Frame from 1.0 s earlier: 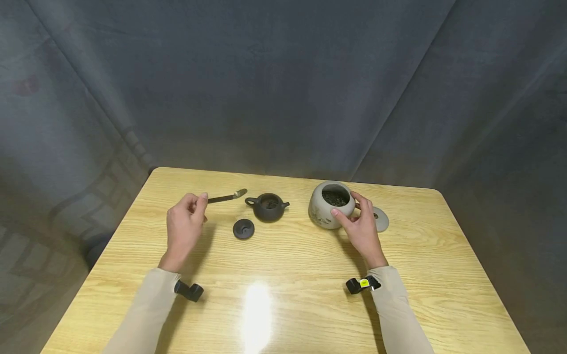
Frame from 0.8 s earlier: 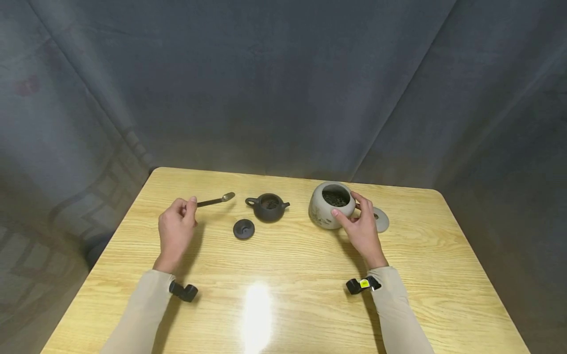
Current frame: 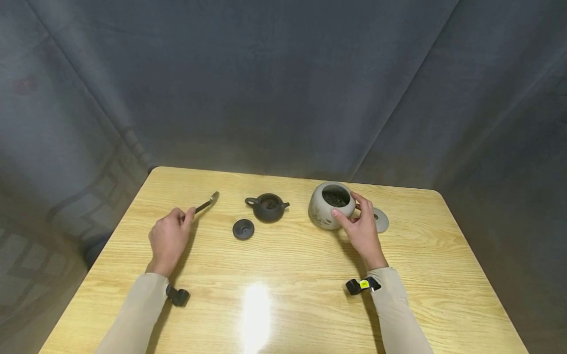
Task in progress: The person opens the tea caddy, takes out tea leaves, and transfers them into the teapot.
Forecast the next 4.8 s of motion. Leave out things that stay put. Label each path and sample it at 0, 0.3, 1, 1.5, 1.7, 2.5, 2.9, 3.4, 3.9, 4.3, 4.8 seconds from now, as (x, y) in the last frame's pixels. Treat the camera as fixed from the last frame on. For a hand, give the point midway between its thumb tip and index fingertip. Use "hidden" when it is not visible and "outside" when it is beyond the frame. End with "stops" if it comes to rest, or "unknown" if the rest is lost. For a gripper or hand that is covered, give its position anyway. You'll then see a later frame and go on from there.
dark long-handled tea scoop: (202, 207) (206, 213) (211, 217) stops
small black teapot lid: (243, 229) (243, 229) (243, 229) (243, 229) (243, 229) (243, 229) (243, 229) (245, 230) (245, 229) (246, 225) (261, 206)
left hand: (188, 219) (197, 228) (205, 239) (203, 233) (206, 230) (228, 227) (242, 229) (245, 231) (245, 231) (244, 227) (261, 205)
right hand: (346, 203) (347, 203) (347, 202) (351, 205) (351, 206) (327, 216) (297, 218) (282, 207) (274, 206) stops

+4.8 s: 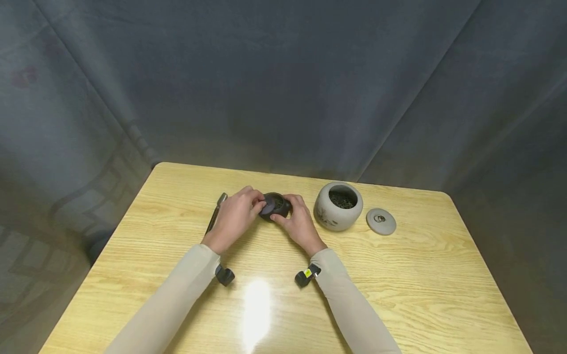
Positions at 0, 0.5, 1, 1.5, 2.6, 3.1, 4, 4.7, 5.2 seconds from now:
left hand: (266, 205) (278, 199) (277, 201) (277, 201) (289, 206) (306, 210) (340, 200) (341, 198) unknown
right hand: (279, 206) (279, 206) (279, 207) (278, 207) (297, 227) (319, 240) (348, 239) (382, 225) (387, 219)

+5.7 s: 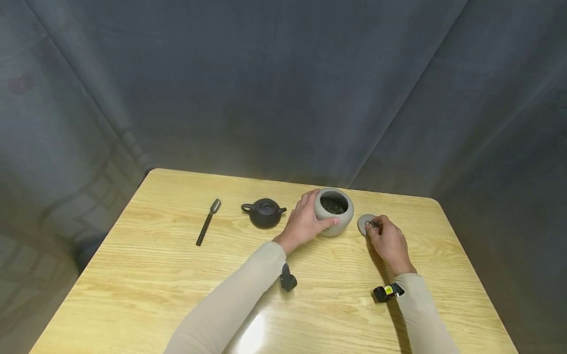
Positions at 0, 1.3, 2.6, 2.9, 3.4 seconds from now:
round gray tea caddy lid: (371, 226) (369, 227) (333, 200) stops
right hand: (376, 225) (377, 224) (338, 196) stops

